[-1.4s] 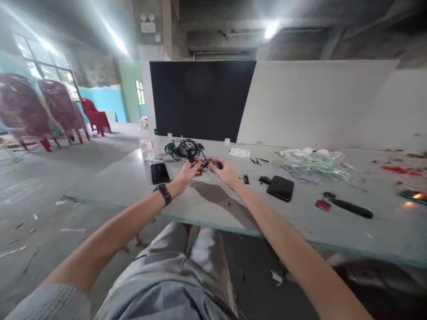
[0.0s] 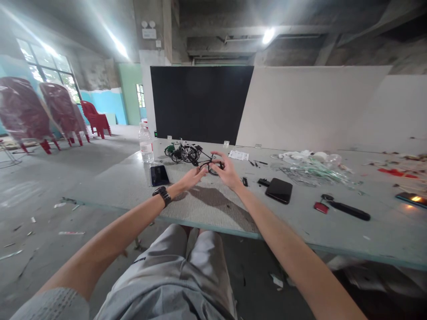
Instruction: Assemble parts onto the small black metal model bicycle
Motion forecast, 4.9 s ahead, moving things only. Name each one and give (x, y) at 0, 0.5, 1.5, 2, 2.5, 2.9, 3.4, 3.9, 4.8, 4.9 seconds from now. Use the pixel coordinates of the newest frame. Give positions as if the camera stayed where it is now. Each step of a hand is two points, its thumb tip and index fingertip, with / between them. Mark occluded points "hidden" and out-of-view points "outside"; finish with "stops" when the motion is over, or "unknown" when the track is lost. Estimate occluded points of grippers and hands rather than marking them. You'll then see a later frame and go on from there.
small thin black screwdriver: (213, 160) (220, 160) (223, 162) (219, 168) (214, 164) (210, 162) stops
left hand: (208, 169)/(211, 168) (206, 164)/(207, 152) (204, 166)/(205, 161) unknown
right hand: (210, 163)/(210, 153) (215, 162)/(211, 152) (216, 157)/(211, 161) (213, 165)/(210, 167) (211, 164)/(209, 166) (211, 164)/(210, 164) (211, 164)/(209, 163) (211, 165)/(209, 163) (211, 166)/(211, 167) (211, 166)/(211, 166)

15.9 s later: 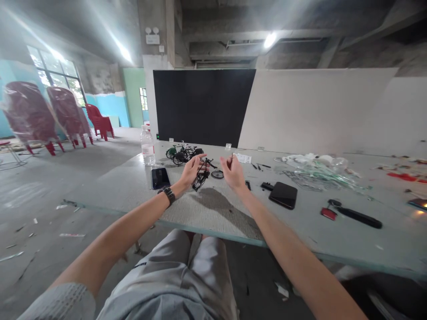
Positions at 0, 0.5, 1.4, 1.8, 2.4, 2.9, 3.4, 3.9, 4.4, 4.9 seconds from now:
small thin black screwdriver: (230, 161) (220, 165) (221, 162) (219, 163) (217, 163) (217, 164) (231, 162) (213, 167) stops
left hand: (201, 156)/(207, 156) (205, 161)/(207, 166) (207, 165)/(207, 171) (210, 169)/(208, 171) (210, 169)/(208, 172) (209, 172)/(210, 156) (206, 170)/(210, 160) (205, 166)/(206, 160) (204, 163)/(205, 162) (203, 162)/(204, 160)
right hand: (219, 157)/(227, 165) (211, 164)/(222, 166) (215, 162)/(228, 165) (216, 163)/(228, 165) (217, 164)/(228, 166) (216, 166)/(228, 167) (227, 157)/(225, 166) (210, 166)/(208, 167) stops

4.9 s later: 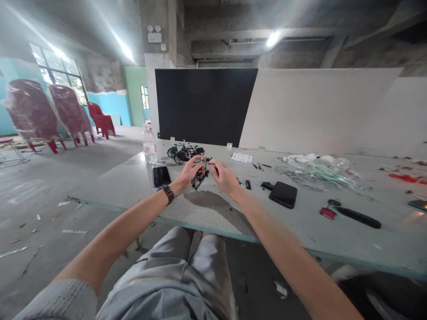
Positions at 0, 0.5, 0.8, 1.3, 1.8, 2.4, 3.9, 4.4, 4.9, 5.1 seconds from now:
small black model bicycle without front wheel: (200, 175) (199, 174) (199, 173) (202, 176) (202, 175) (202, 177) (195, 166) (199, 172) stops
small thin black screwdriver: (215, 168) (212, 165) (210, 162) (211, 162) (212, 160) (217, 165) hidden (250, 165) (231, 166) (224, 175)
left hand: (204, 161)/(205, 159) (204, 162)/(206, 158) (204, 163)/(206, 161) (205, 162)/(205, 159) (206, 162)/(208, 158) (208, 164)/(211, 165) (195, 174)/(199, 164) (197, 177)/(199, 167) (198, 176)/(198, 173) (198, 175)/(199, 173)
right hand: (211, 166)/(207, 166) (209, 167)/(209, 168) (209, 168)/(209, 170) (208, 162)/(211, 166) (210, 160)/(211, 165) (212, 165)/(222, 169) unknown

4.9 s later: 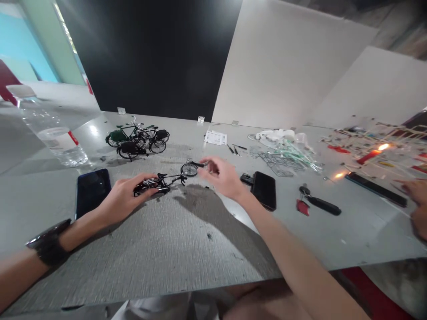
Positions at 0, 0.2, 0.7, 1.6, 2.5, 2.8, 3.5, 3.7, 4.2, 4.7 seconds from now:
small black model bicycle without front wheel: (159, 185) (161, 185) (163, 191) (161, 190) (162, 192) (162, 192) (162, 192) (162, 192) (165, 190) (155, 168)
small thin black screwdriver: (206, 165) (196, 178) (236, 160) (198, 188) hidden hidden hidden hidden hidden hidden
left hand: (157, 189)/(158, 177) (156, 187)/(159, 178) (158, 195)/(159, 181) (158, 190)/(159, 175) (191, 238)/(192, 233) (207, 240)/(211, 232) (208, 240)/(211, 230) (206, 233)/(211, 225) (171, 192)/(170, 179) (160, 164)/(158, 161)
right hand: (200, 167)/(201, 165) (184, 183)/(184, 177) (221, 159)/(219, 159) (186, 195)/(186, 188) (228, 177)/(222, 175) (214, 184)/(215, 179) (218, 178)/(220, 179) (218, 177)/(219, 179) (221, 173)/(219, 175) (222, 171)/(220, 174)

